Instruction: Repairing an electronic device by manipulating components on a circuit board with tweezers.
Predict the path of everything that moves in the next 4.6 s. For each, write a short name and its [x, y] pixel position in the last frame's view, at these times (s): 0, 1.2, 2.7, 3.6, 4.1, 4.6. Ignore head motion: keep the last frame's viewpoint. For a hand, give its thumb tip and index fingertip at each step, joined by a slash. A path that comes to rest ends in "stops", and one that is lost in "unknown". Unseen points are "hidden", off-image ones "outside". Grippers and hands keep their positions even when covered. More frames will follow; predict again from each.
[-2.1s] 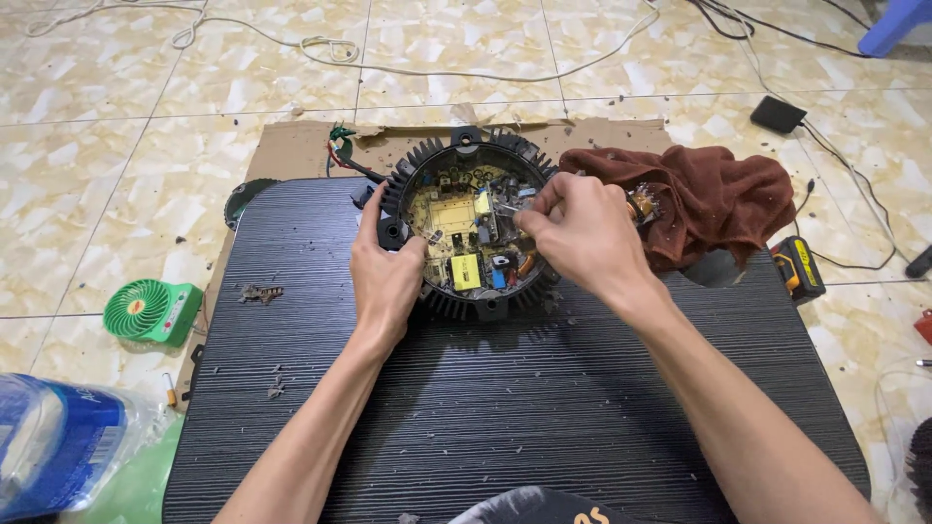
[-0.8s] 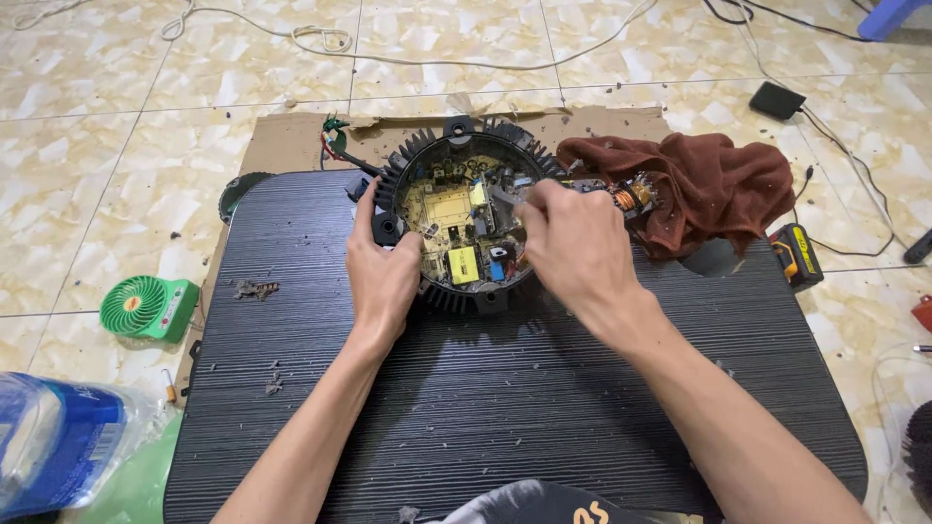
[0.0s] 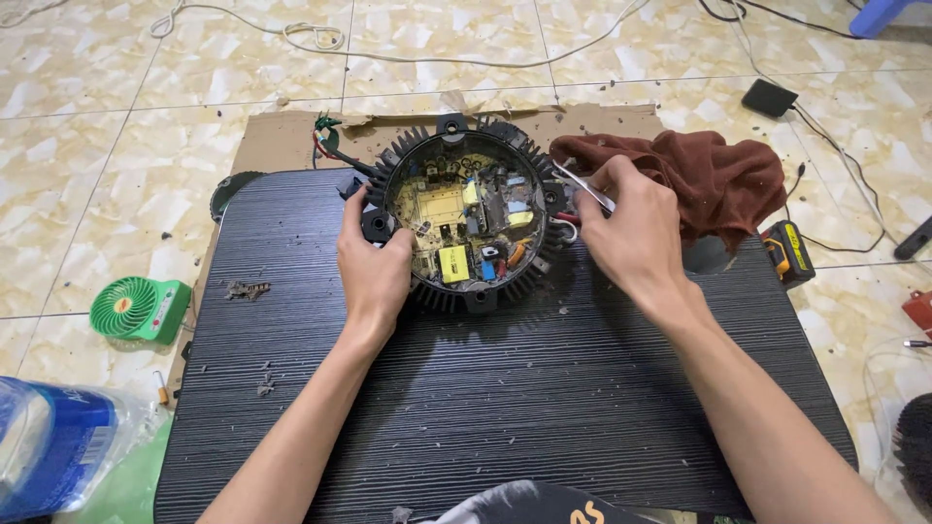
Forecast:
metal tweezers: [582, 186] [531, 209] [510, 211] [518, 174] [534, 187] [539, 197]
left hand: [406, 249]/[374, 183] [412, 249]/[379, 161] [398, 251]/[369, 181] [402, 255]/[371, 183] [405, 256]/[375, 182] [403, 253]/[376, 171]
right hand: [581, 196]/[590, 191] [534, 220]/[543, 220] [538, 180]/[541, 198] [529, 198]/[539, 191] [521, 193]/[539, 176] [524, 197]/[532, 190]

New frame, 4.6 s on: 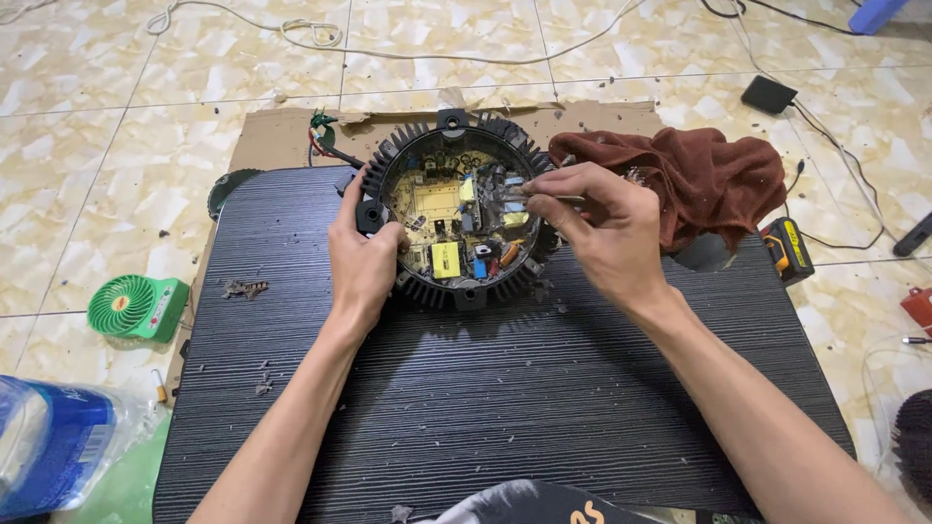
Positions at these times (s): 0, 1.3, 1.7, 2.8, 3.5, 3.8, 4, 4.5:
metal tweezers: [539, 194] [502, 213] [513, 212] [505, 205] [514, 202] [510, 203] [506, 206] [516, 204]
right hand: [524, 194]/[532, 186] [501, 225]/[521, 245] [511, 214]/[539, 222] [519, 210]/[516, 225] [516, 213]/[534, 216] [505, 210]/[521, 211] [501, 214]/[520, 215] [505, 208]/[524, 222]

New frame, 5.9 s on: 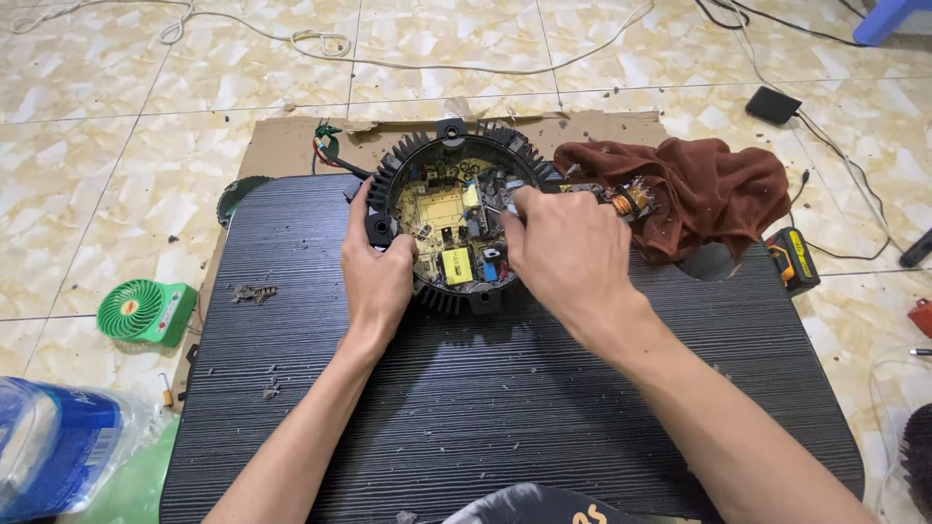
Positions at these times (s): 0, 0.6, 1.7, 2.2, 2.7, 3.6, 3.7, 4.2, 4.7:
metal tweezers: [505, 214] [508, 212] [524, 209] [521, 220] [514, 214] [506, 222] [507, 220] [515, 207] [577, 190]
right hand: [508, 220]/[522, 226] [517, 221]/[523, 225] [523, 216]/[541, 221] [523, 229]/[541, 235] [515, 222]/[533, 234] [516, 235]/[526, 233] [515, 229]/[526, 233] [522, 214]/[527, 231] [574, 194]/[584, 198]

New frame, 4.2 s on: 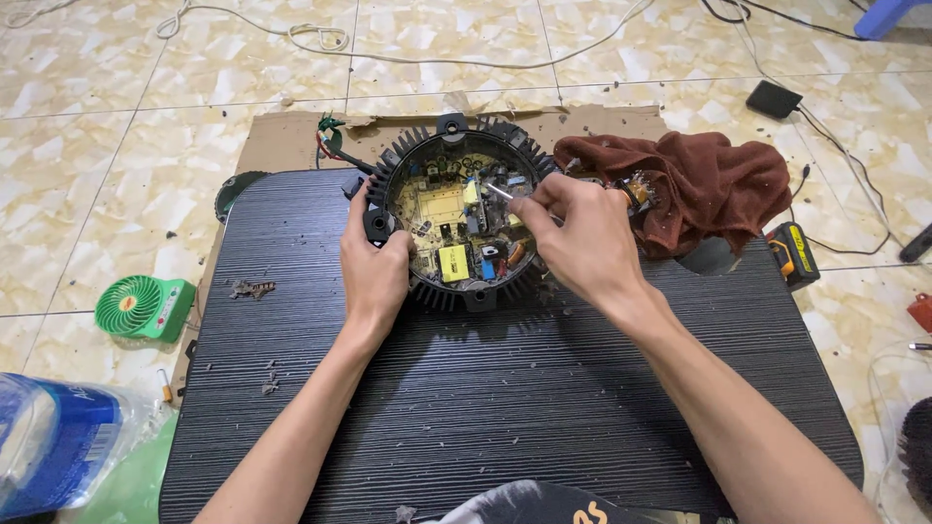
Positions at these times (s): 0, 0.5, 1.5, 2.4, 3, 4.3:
metal tweezers: [514, 201] [576, 184] [503, 202] [497, 202] [512, 212] [501, 203]
right hand: [521, 208]/[526, 225] [574, 188]/[584, 192] [505, 214]/[519, 218] [501, 214]/[508, 214] [509, 215]/[523, 223] [501, 212]/[511, 216]

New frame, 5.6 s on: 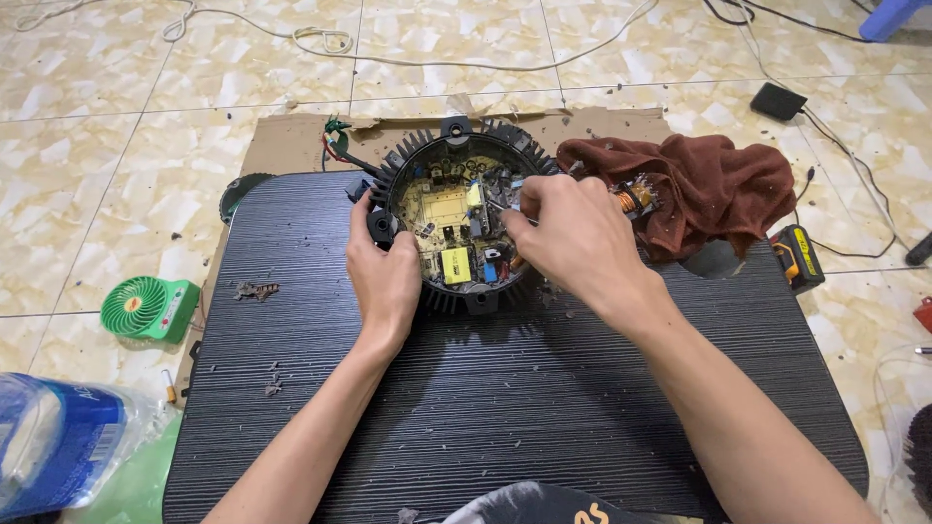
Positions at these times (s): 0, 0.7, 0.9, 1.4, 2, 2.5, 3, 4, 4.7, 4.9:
metal tweezers: [511, 211] [509, 206] [508, 202] [568, 154] [524, 220] [518, 218] [518, 234] [519, 232] [527, 225] [530, 232]
left hand: [410, 260]/[374, 193] [410, 257]/[374, 192] [413, 257]/[377, 193] [414, 258]/[379, 195] [415, 260]/[373, 194] [414, 261]/[371, 195] [414, 262]/[372, 196] [417, 260]/[367, 212] [420, 241]/[384, 176] [420, 238]/[391, 173]
right hand: [507, 220]/[524, 232] [514, 216]/[510, 213] [512, 215]/[518, 220] [571, 161]/[573, 189] [526, 232]/[549, 245] [524, 221]/[543, 239] [524, 245]/[548, 254] [514, 239]/[538, 240] [540, 221]/[546, 221] [543, 229]/[548, 222]

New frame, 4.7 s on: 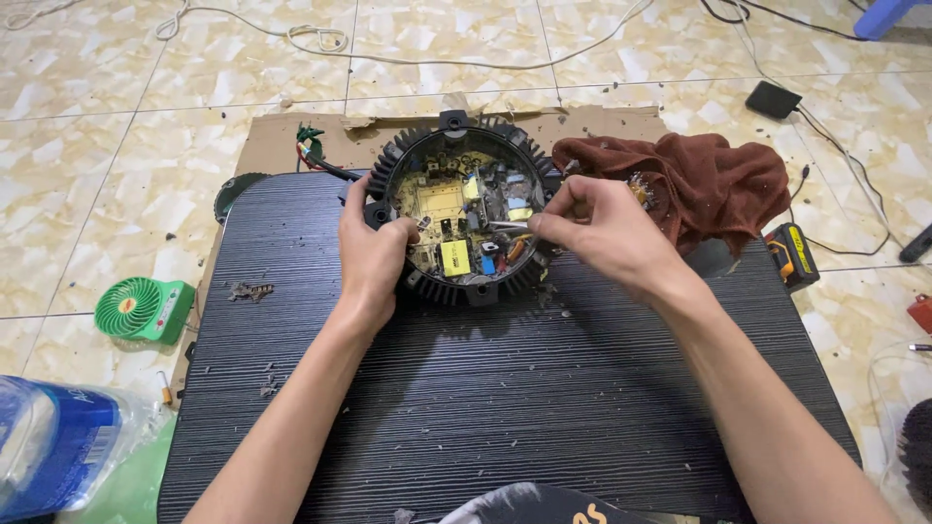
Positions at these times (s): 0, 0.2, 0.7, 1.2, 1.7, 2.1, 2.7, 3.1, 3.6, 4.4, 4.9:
metal tweezers: [521, 224] [524, 231] [522, 228] [523, 218] [504, 239] [501, 236] [502, 233] [506, 229] [508, 227] [502, 232] [499, 231]
left hand: [415, 241]/[378, 176] [415, 238]/[386, 173] [411, 238]/[380, 174] [407, 241]/[379, 177] [409, 249]/[372, 196] [415, 259]/[371, 200] [412, 253]/[368, 198] [416, 253]/[371, 196] [410, 249]/[371, 189] [413, 259]/[367, 199] [410, 258]/[362, 201]
right hand: [534, 221]/[540, 221] [537, 228]/[543, 222] [533, 231]/[536, 230] [519, 232]/[522, 235] [508, 251]/[520, 254] [507, 254]/[518, 258] [509, 245]/[516, 250] [513, 243]/[518, 252] [524, 233]/[528, 236] [507, 246]/[519, 253] [506, 246]/[519, 249]

